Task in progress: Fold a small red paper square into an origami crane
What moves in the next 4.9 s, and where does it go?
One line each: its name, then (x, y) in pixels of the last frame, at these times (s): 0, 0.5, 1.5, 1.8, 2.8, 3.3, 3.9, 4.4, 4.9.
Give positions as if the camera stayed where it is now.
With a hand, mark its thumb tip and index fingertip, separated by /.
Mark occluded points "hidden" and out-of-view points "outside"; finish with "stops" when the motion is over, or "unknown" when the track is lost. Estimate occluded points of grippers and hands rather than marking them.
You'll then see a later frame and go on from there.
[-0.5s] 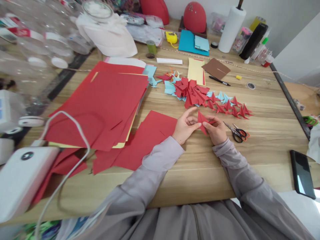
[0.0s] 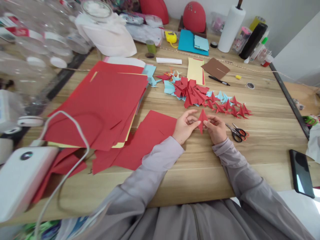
left hand: (202, 122)/(198, 111) (200, 121)/(202, 116) (204, 124)/(204, 123) (203, 123)/(203, 122) (201, 120)/(196, 123) stops
right hand: (204, 121)/(206, 117) (206, 120)/(208, 119) (205, 121)/(211, 112) (204, 122)/(208, 114) (201, 125)/(204, 120) stops

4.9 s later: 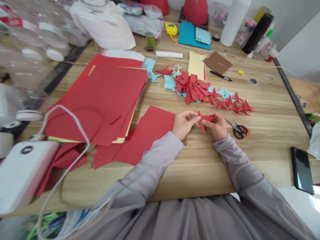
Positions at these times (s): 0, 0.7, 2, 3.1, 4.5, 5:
left hand: (204, 117)/(198, 117) (205, 119)/(199, 116) (203, 119)/(202, 113) (206, 121)/(203, 114) (201, 114)/(197, 110) (202, 116)/(199, 109)

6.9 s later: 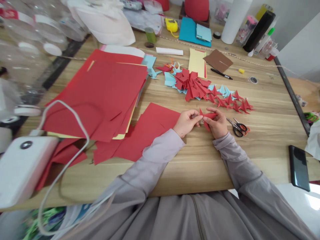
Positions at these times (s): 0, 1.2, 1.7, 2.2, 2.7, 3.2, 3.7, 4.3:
small red folded origami paper: (207, 117) (202, 112) (202, 110) (201, 112) (200, 114) (198, 113) (198, 114) (199, 117)
left hand: (206, 116)/(201, 119) (205, 116)/(199, 113) (201, 111)/(200, 113) (199, 110)/(197, 98) (202, 113)/(201, 109) (201, 113)/(198, 107) (202, 114)/(198, 108) (200, 113)/(200, 109)
right hand: (203, 118)/(207, 109) (202, 119)/(205, 112) (203, 118)/(207, 111) (204, 115)/(207, 113) (202, 119)/(204, 119) (203, 119)/(199, 120) (202, 121)/(198, 122) (205, 117)/(204, 120)

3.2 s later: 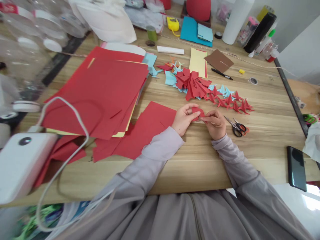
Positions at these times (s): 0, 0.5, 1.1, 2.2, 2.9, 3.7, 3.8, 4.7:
small red folded origami paper: (198, 113) (198, 114) (199, 117) (202, 111) (203, 111) stops
left hand: (201, 113)/(198, 106) (202, 113)/(199, 107) (200, 113)/(200, 109) (201, 113)/(198, 98) (202, 113)/(204, 110) (204, 114)/(203, 108) (204, 115)/(203, 109) (205, 116)/(201, 113)
right hand: (203, 119)/(199, 120) (201, 121)/(198, 121) (205, 116)/(204, 120) (203, 118)/(205, 115) stops

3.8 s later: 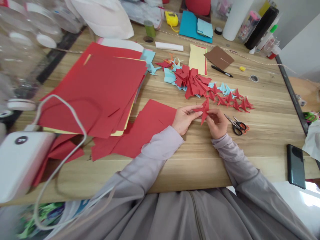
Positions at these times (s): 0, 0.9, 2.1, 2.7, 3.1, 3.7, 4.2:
left hand: (204, 114)/(202, 107) (205, 115)/(201, 111) (206, 115)/(204, 113) (206, 117)/(206, 114) (206, 117)/(205, 111) (205, 116)/(205, 113) (204, 115)/(202, 102)

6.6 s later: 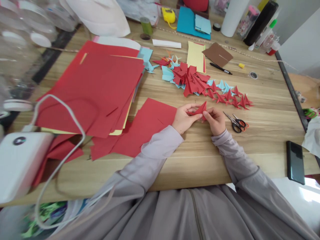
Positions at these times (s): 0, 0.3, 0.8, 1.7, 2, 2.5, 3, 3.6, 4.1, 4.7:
left hand: (205, 115)/(202, 106) (205, 115)/(201, 104) (206, 118)/(202, 103) (205, 117)/(202, 104) (206, 118)/(202, 105) (207, 119)/(205, 110) (205, 114)/(200, 105) (201, 108)/(197, 106) (201, 111)/(198, 98) (203, 112)/(201, 107)
right hand: (204, 112)/(204, 116) (204, 111)/(205, 116) (204, 111)/(206, 117) (205, 111)/(205, 117) (205, 111)/(205, 118) (205, 110)/(206, 119) (208, 107)/(205, 117) (209, 109)/(204, 113) (203, 112)/(204, 107) (203, 112)/(203, 108)

